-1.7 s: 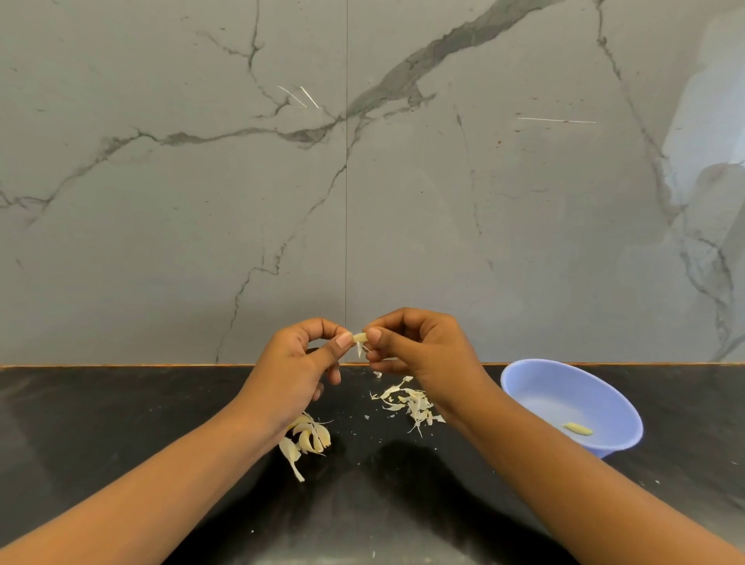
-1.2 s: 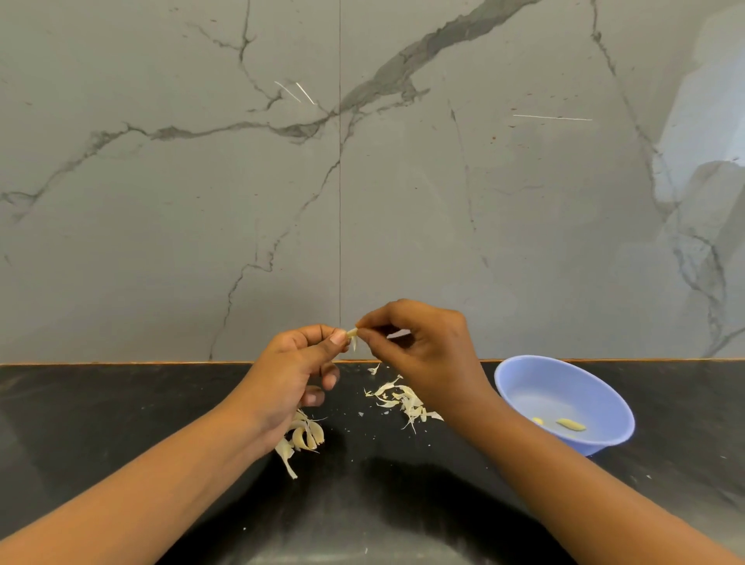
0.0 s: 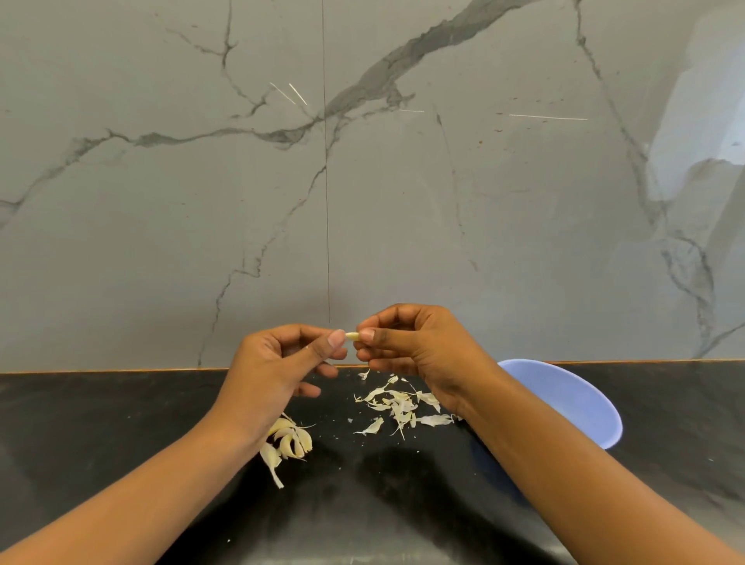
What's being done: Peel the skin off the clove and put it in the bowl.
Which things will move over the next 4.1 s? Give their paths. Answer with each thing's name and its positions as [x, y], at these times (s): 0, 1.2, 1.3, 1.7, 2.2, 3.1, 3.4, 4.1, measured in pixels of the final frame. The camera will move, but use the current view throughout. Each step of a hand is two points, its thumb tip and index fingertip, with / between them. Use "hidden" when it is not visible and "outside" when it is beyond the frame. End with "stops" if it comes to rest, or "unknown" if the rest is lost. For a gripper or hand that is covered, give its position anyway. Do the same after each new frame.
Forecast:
slender garlic clove: [352, 337] [343, 346] [343, 347] [341, 350] [345, 349] [346, 346] [343, 347] [346, 357]
left hand: [336, 336]/[343, 337] [332, 345]/[340, 345] [330, 345]/[338, 345] [330, 348]/[335, 351] [337, 347]/[339, 344] [339, 350]/[344, 342] [335, 348]/[341, 345] [340, 352]/[347, 356]
right hand: [359, 335]/[358, 330] [351, 343]/[351, 343] [350, 344]/[350, 344] [348, 347]/[350, 348] [349, 348]/[348, 347] [352, 345]/[346, 349] [348, 353]/[345, 339] [343, 372]/[348, 349]

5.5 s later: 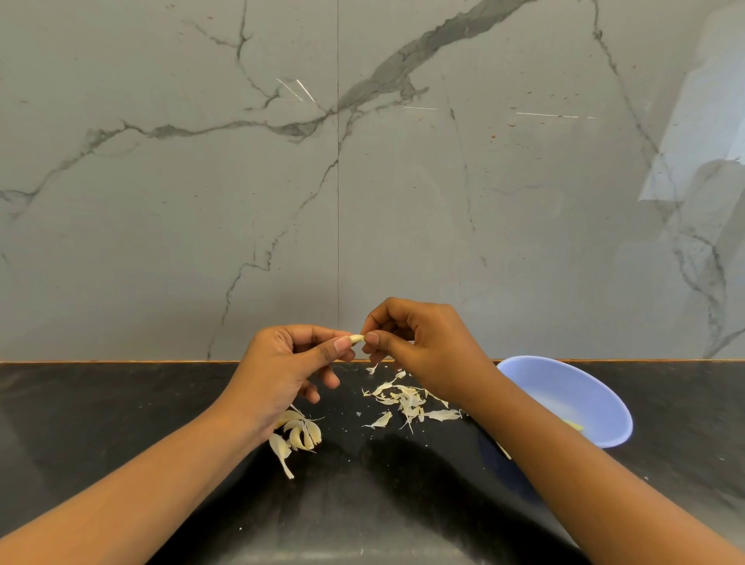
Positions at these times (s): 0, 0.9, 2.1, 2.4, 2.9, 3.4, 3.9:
right hand: [365, 336]/[364, 336] [377, 322]/[373, 324] [367, 345]/[386, 341] [351, 352]/[357, 338] [351, 351]/[360, 339] [360, 355]/[372, 344] [358, 355]/[365, 327]

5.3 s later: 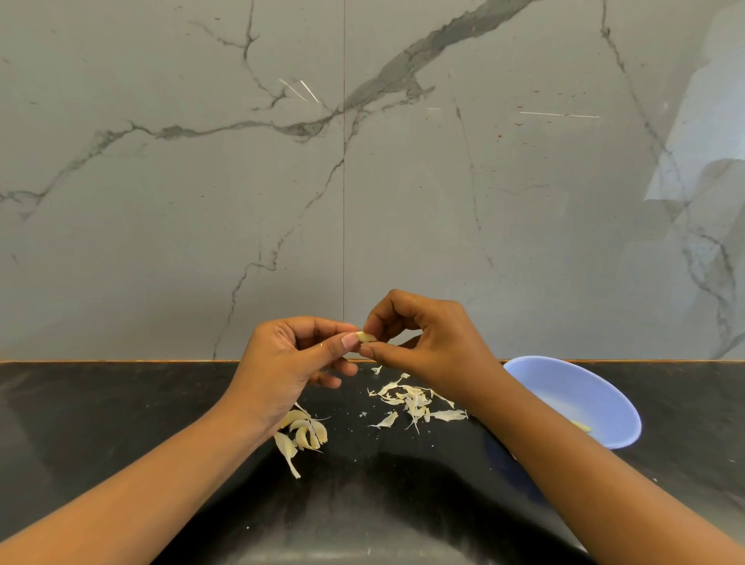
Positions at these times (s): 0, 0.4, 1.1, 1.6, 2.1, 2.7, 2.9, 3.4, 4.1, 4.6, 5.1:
slender garlic clove: [364, 337] [360, 336] [359, 340] [359, 341] [361, 334] [361, 337] [355, 332] [354, 333] [376, 330] [390, 336] [403, 331]
left hand: [355, 340]/[360, 329] [353, 339]/[359, 326] [351, 341]/[363, 331] [351, 339]/[360, 333] [350, 341]/[358, 327] [357, 348]/[363, 328] [353, 340]/[357, 327] [348, 336]/[356, 315] [349, 331]/[346, 351] [358, 354]/[363, 345] [374, 371]/[357, 368]
right hand: [357, 346]/[366, 332] [356, 345]/[365, 326] [354, 354]/[364, 335] [352, 356]/[364, 335] [361, 337]/[370, 329] [361, 338]/[369, 335] [370, 329]/[376, 327] [384, 335]/[386, 334] [381, 325]/[376, 332] [389, 340]/[377, 335] [387, 342]/[403, 333]

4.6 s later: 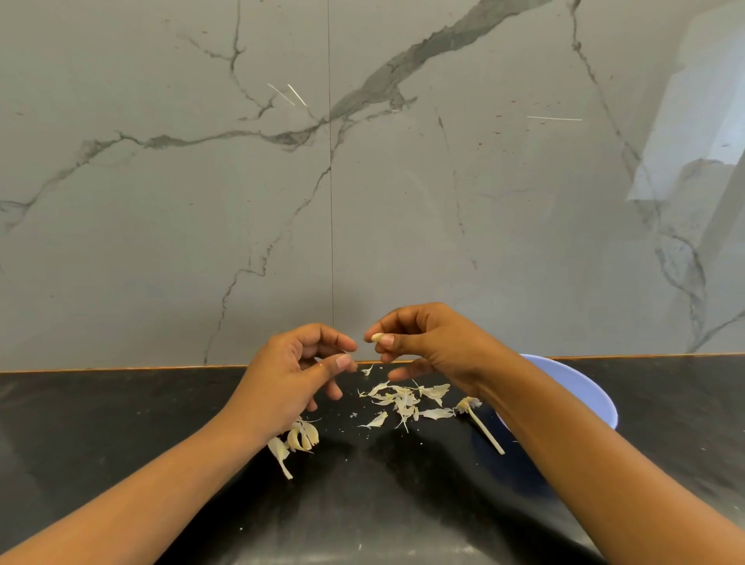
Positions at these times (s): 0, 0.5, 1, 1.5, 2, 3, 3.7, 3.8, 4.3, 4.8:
slender garlic clove: [378, 338] [390, 333] [443, 332] [526, 404] stops
small plump garlic clove: hidden hidden hidden hidden [278, 396] [346, 364] hidden hidden hidden [354, 369]
left hand: [348, 356]/[352, 348] [363, 373]/[347, 370] [350, 367]/[380, 362] [343, 372]/[360, 359] [250, 351]/[264, 346] [343, 369]/[343, 366] [322, 383]/[333, 382] [320, 381]/[331, 379] [319, 381]/[332, 378] [332, 373]/[340, 360]
right hand: [378, 342]/[366, 338] [376, 344]/[391, 335] [443, 327]/[430, 338] [477, 320]/[471, 320] [277, 389]/[275, 378] [348, 369]/[349, 366] [354, 400]/[346, 403] [350, 349]/[346, 347] [345, 404]/[346, 404] [351, 363]/[350, 366]

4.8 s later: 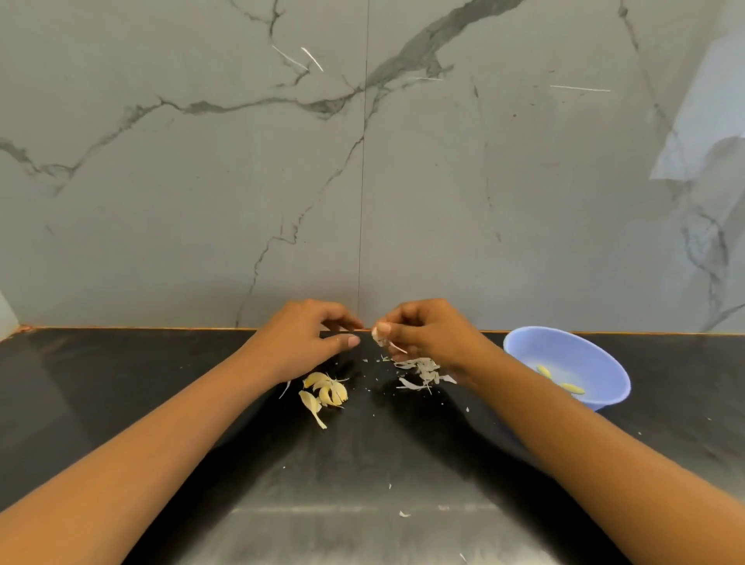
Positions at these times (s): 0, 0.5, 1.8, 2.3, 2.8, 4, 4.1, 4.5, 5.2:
small plump garlic clove: [380, 334] [383, 316] [383, 321] [380, 317] [377, 318] [392, 332] [390, 333] [382, 337] [414, 341]
left hand: [358, 338]/[366, 326] [380, 324]/[384, 307] [380, 329]/[386, 307] [376, 321]/[388, 311] [377, 321]/[386, 319] [392, 330]/[388, 339] [394, 329]/[387, 340] [378, 330]/[380, 336] [404, 341]/[394, 325]
right hand: [377, 328]/[375, 331] [384, 315]/[382, 314] [382, 318]/[377, 323] [382, 317]/[385, 328] [378, 320]/[381, 332] [389, 333]/[386, 331] [387, 332]/[384, 330] [387, 348]/[380, 320] [415, 343]/[410, 321]

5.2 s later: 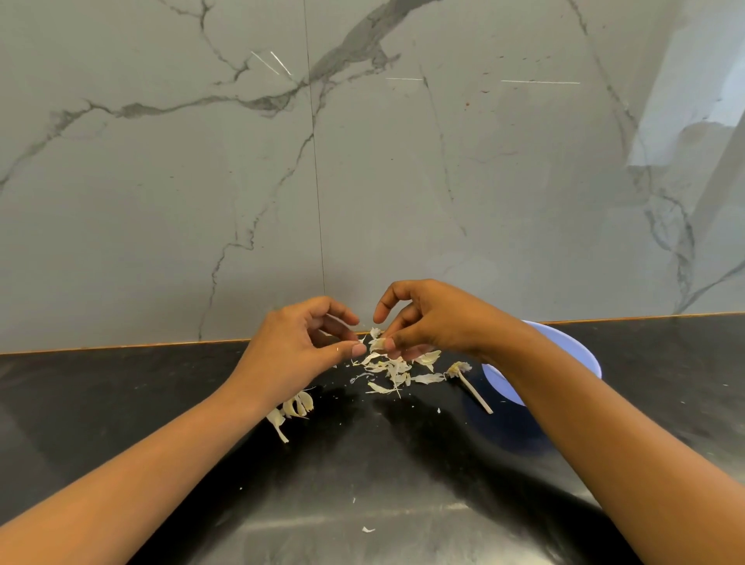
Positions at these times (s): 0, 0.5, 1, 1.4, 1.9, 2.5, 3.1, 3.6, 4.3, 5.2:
small plump garlic clove: [381, 344] [365, 346] [388, 351] [376, 353] [379, 352] [368, 339] [356, 336] [348, 320] [364, 317] hidden
left hand: [369, 344]/[358, 328] [359, 334]/[359, 343] [365, 348]/[358, 348] [375, 349]/[373, 350] [356, 329]/[356, 331] [372, 351]/[368, 340] [350, 331]/[352, 331] [338, 317]/[347, 325] [330, 326]/[326, 333] [296, 320]/[310, 321]
right hand: [382, 345]/[376, 322] [369, 357]/[364, 334] [388, 353]/[377, 334] [379, 354]/[372, 332] [377, 354]/[370, 328] [376, 342]/[374, 336] [385, 340]/[375, 342] [348, 334]/[352, 323] [361, 322]/[367, 319] [341, 344]/[328, 348]

